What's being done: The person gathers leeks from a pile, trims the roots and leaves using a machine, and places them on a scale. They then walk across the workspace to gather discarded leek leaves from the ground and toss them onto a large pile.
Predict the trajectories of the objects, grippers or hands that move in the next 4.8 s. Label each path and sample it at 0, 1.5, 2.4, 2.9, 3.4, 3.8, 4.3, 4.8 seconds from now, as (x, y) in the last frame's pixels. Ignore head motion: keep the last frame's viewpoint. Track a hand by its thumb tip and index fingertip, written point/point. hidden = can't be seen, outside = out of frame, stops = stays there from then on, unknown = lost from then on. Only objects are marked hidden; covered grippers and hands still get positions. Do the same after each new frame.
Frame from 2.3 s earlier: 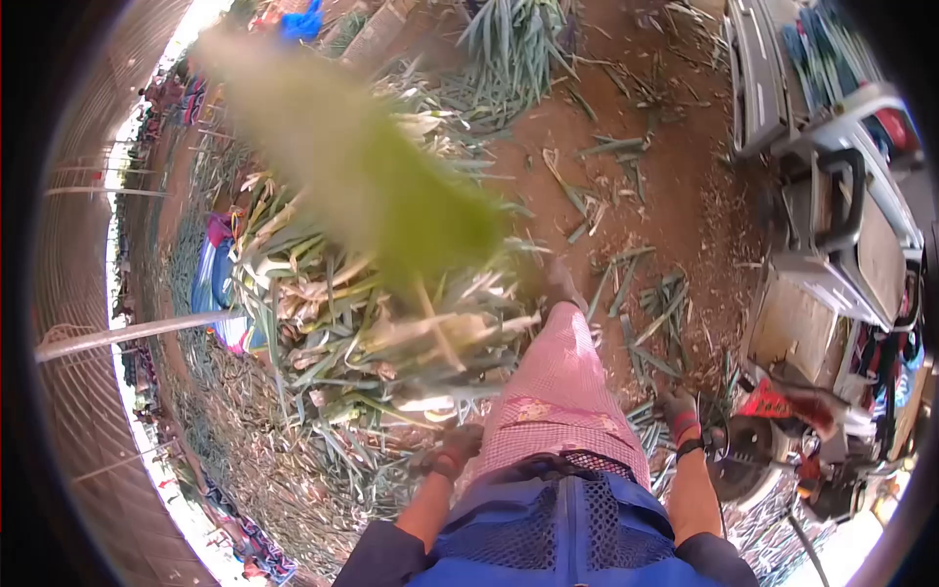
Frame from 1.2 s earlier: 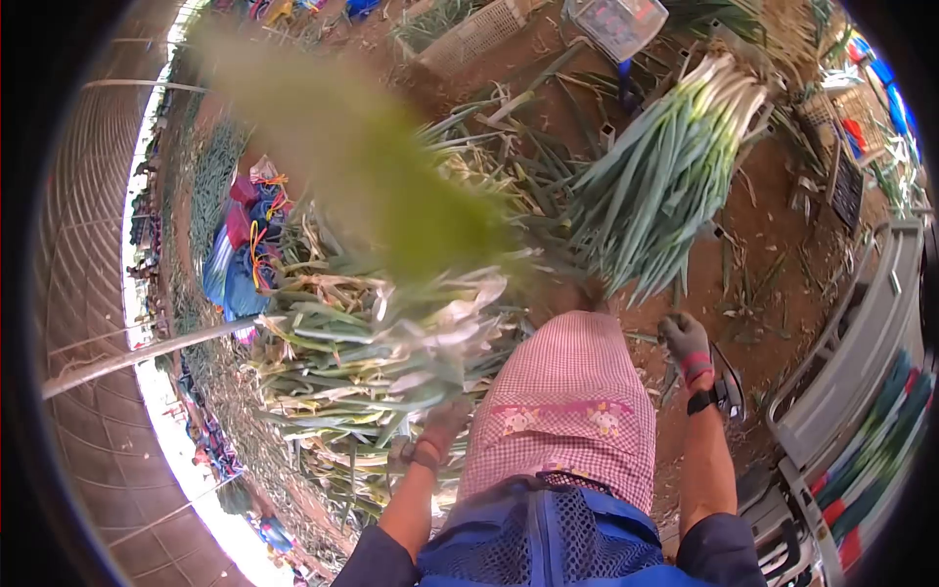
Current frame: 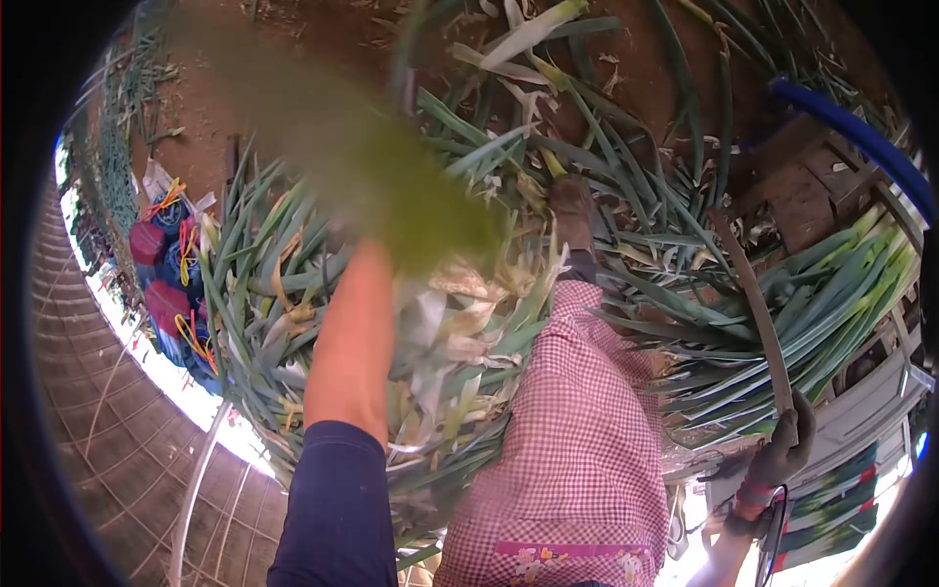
metal tube frame draped with leek leaves: (345, 249) (344, 443) (337, 453) (298, 440) (269, 438) (239, 446) (314, 320) (399, 252)
left hand: (430, 158)/(409, 152) (410, 479)/(393, 472) (397, 534)/(389, 534) (388, 523)/(384, 527) (396, 517)/(387, 508) (407, 501)/(404, 484) (434, 349)/(421, 338) (468, 233)/(458, 223)
right hand: (794, 415)/(798, 395) (800, 412)/(805, 390) (811, 411)/(815, 391) (811, 411)/(816, 394) (803, 421)/(809, 400) (789, 434)/(796, 414) (790, 407)/(795, 392) (792, 420)/(794, 402)

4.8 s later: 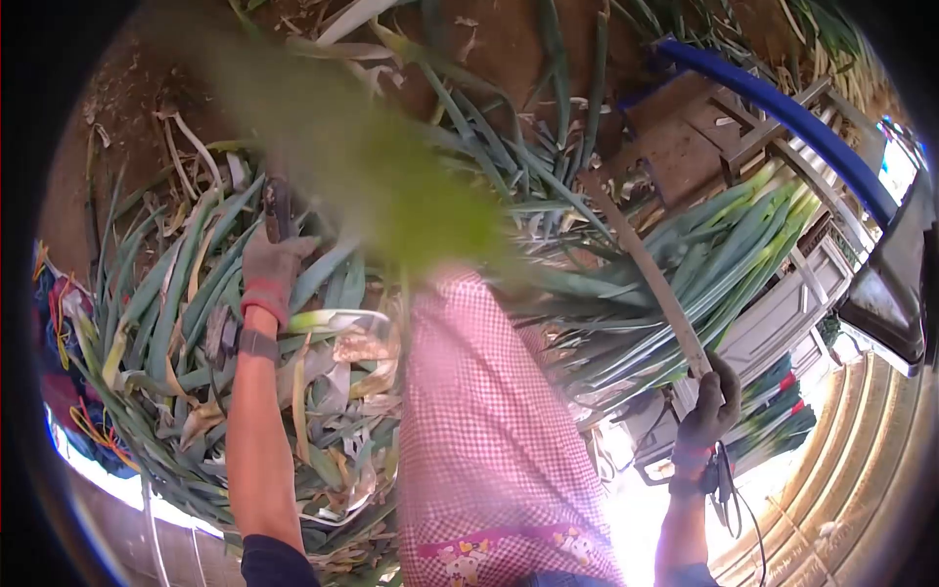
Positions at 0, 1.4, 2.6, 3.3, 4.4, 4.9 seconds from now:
metal tube frame draped with leek leaves: (235, 293) (244, 361) (590, 551) hidden hidden hidden
left hand: (309, 247)/(297, 236) (335, 294)/(287, 248) (568, 537)/(551, 528) (543, 527)/(530, 518) (608, 504)/(606, 501) (603, 493)/(601, 490)
right hand: (715, 382)/(711, 362) (721, 386)/(724, 374) (574, 478)/(566, 473) (540, 495)/(531, 488) (527, 504)/(521, 497) (494, 505)/(487, 501)

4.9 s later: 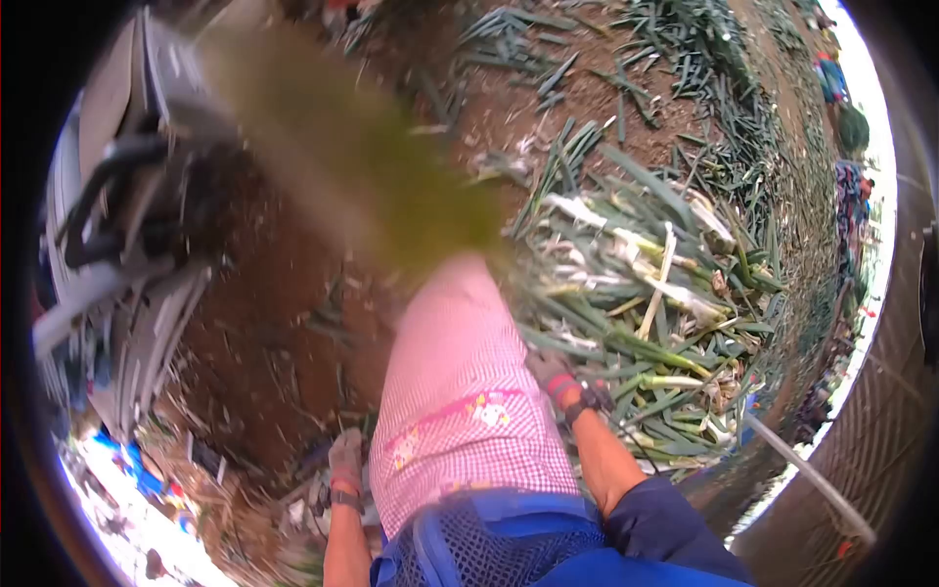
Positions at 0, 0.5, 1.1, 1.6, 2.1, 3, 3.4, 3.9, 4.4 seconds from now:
left hand: (354, 432)/(360, 432) (403, 260)/(399, 259) (535, 84)/(528, 89) outside outside outside outside (745, 29)/(739, 31) (741, 16)/(738, 18)
right hand: (528, 358)/(532, 358) (623, 261)/(613, 264) (628, 251)/(627, 253) (742, 85)/(734, 86) (748, 106)/(747, 107) (768, 37)/(764, 39) outside (790, 77)/(788, 77) (800, 95)/(797, 96)

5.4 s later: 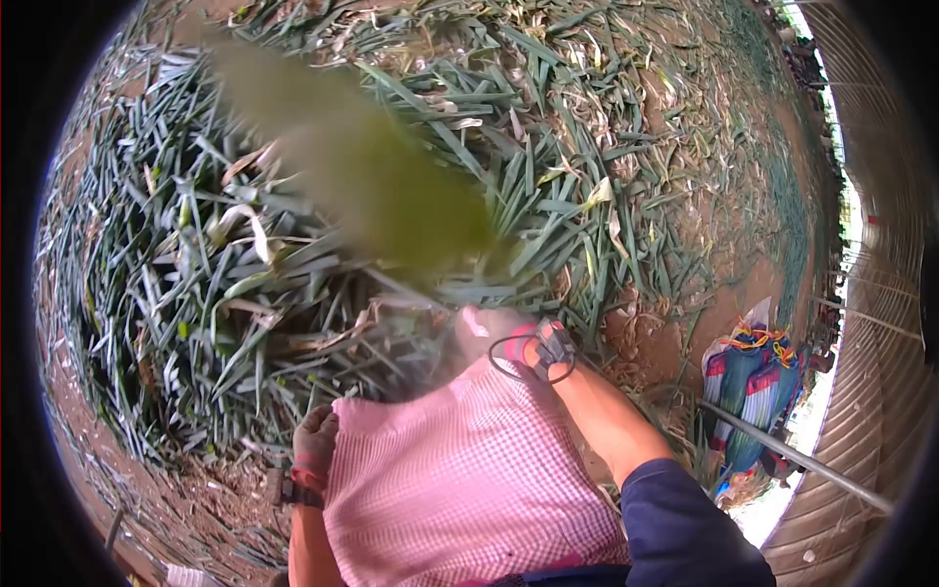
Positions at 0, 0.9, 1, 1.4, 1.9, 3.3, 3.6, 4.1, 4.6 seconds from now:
handful of long leek leaves and pale peels: hidden (600, 248) (587, 244) (582, 241) hidden hidden hidden hidden hidden
handful of green leek scraps: hidden (556, 197) (556, 197) (539, 195) (627, 261) hidden hidden hidden hidden
handful of leek leaves with a yellow strip: hidden hidden hidden hidden hidden (407, 125) (407, 125) (422, 169) hidden
left hand: (334, 418)/(334, 410) (374, 350)/(373, 344) (372, 339)/(369, 332) (368, 321)/(363, 315) (371, 324)/(365, 316) (370, 313)/(361, 307) (349, 331)/(340, 321) (351, 331)/(341, 322) (358, 331)/(351, 318)
right hand: (467, 326)/(475, 331) (645, 236)/(649, 234) (626, 223)/(633, 214) (523, 203)/(531, 172) (630, 282)/(632, 280) (598, 190)/(617, 169) (435, 143)/(441, 94) (455, 169)/(460, 160) (531, 181)/(543, 145)

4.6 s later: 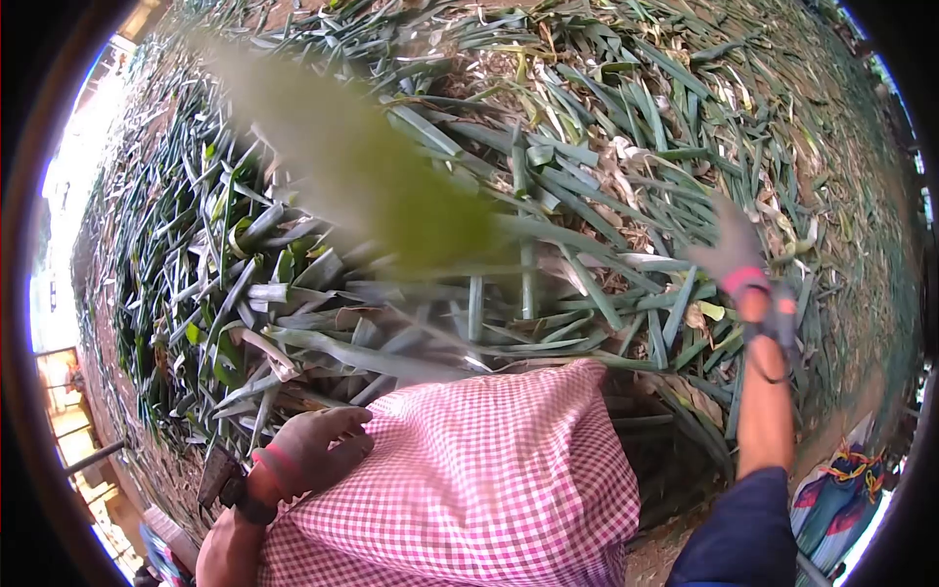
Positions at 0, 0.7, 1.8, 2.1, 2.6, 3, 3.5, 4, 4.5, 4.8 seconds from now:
handful of green leek leaves: (528, 183) (594, 219) hidden hidden hidden hidden hidden hidden hidden hidden
handful of green leek leaves: hidden hidden (644, 220) (623, 238) hidden hidden hidden hidden hidden hidden
large bunch of cut leek leaves: hidden hidden hidden hidden (314, 288) (316, 271) (321, 257) (708, 321) (571, 379) hidden
bunch of cut leek leaves: hidden hidden hidden hidden hidden hidden hidden (321, 363) (325, 373) (480, 313)
left hand: (366, 447)/(364, 421) (349, 461)/(346, 433) (371, 513)/(371, 489) (377, 510)/(379, 487) (233, 351)/(224, 325) (246, 309)/(234, 314) (339, 284)/(349, 268) (441, 292)/(429, 250) (333, 376)/(335, 371) (477, 418)/(484, 363)
right hand: (694, 253)/(716, 198) (643, 214)/(651, 196) (703, 228)/(718, 209) (671, 224)/(688, 187) (656, 334)/(669, 329) (379, 198)/(420, 168) (371, 298)/(379, 279) (708, 393)/(712, 383) (336, 365)/(353, 330) (598, 274)/(594, 250)

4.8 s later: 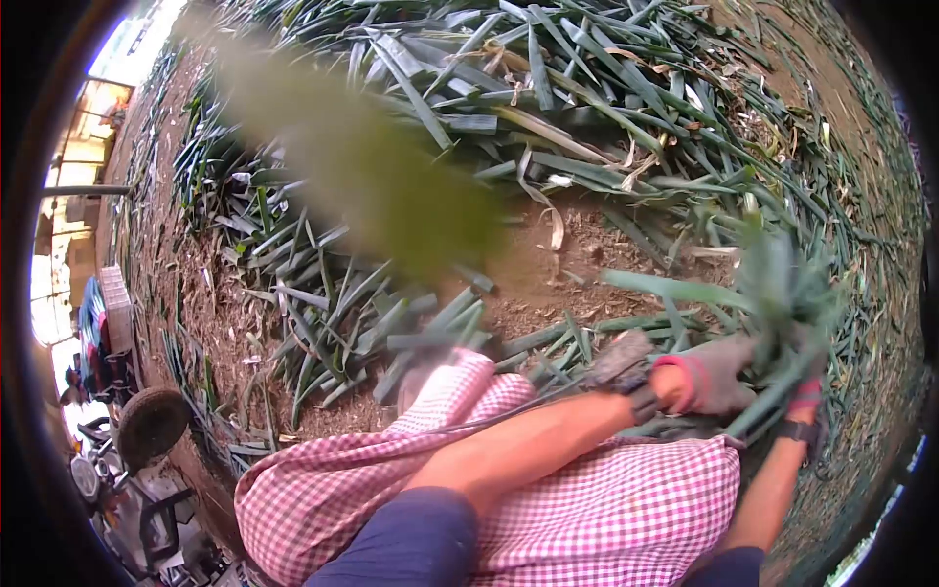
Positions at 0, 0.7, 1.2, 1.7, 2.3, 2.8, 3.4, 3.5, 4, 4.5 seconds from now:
bunch of cut leek leaves: (770, 316) (706, 295) hidden hidden hidden hidden hidden hidden hidden hidden
clump of leek trimmings: hidden (332, 235) (371, 191) (394, 169) hidden hidden hidden hidden hidden hidden
handful of leek leaves with a yellow stalk: hidden hidden hidden hidden (498, 69) (498, 69) (736, 244) (739, 234) hidden hidden
left hand: (745, 385)/(750, 348) (346, 188)/(328, 188) (383, 185)/(370, 153) (367, 203)/(375, 181) (306, 210)/(292, 211) (367, 223)/(359, 226) (406, 185)/(371, 178) (407, 188)/(370, 179) (397, 187)/(379, 187) (180, 156)/(177, 166)
right hand: (787, 336)/(789, 319) (569, 333)/(576, 315) (397, 271)/(438, 240) (413, 100)/(416, 47) (784, 260)/(788, 246) (520, 56)/(505, 26) (771, 249)/(775, 239) (782, 228)/(784, 217) (581, 31)/(581, 22) (714, 155)/(709, 156)

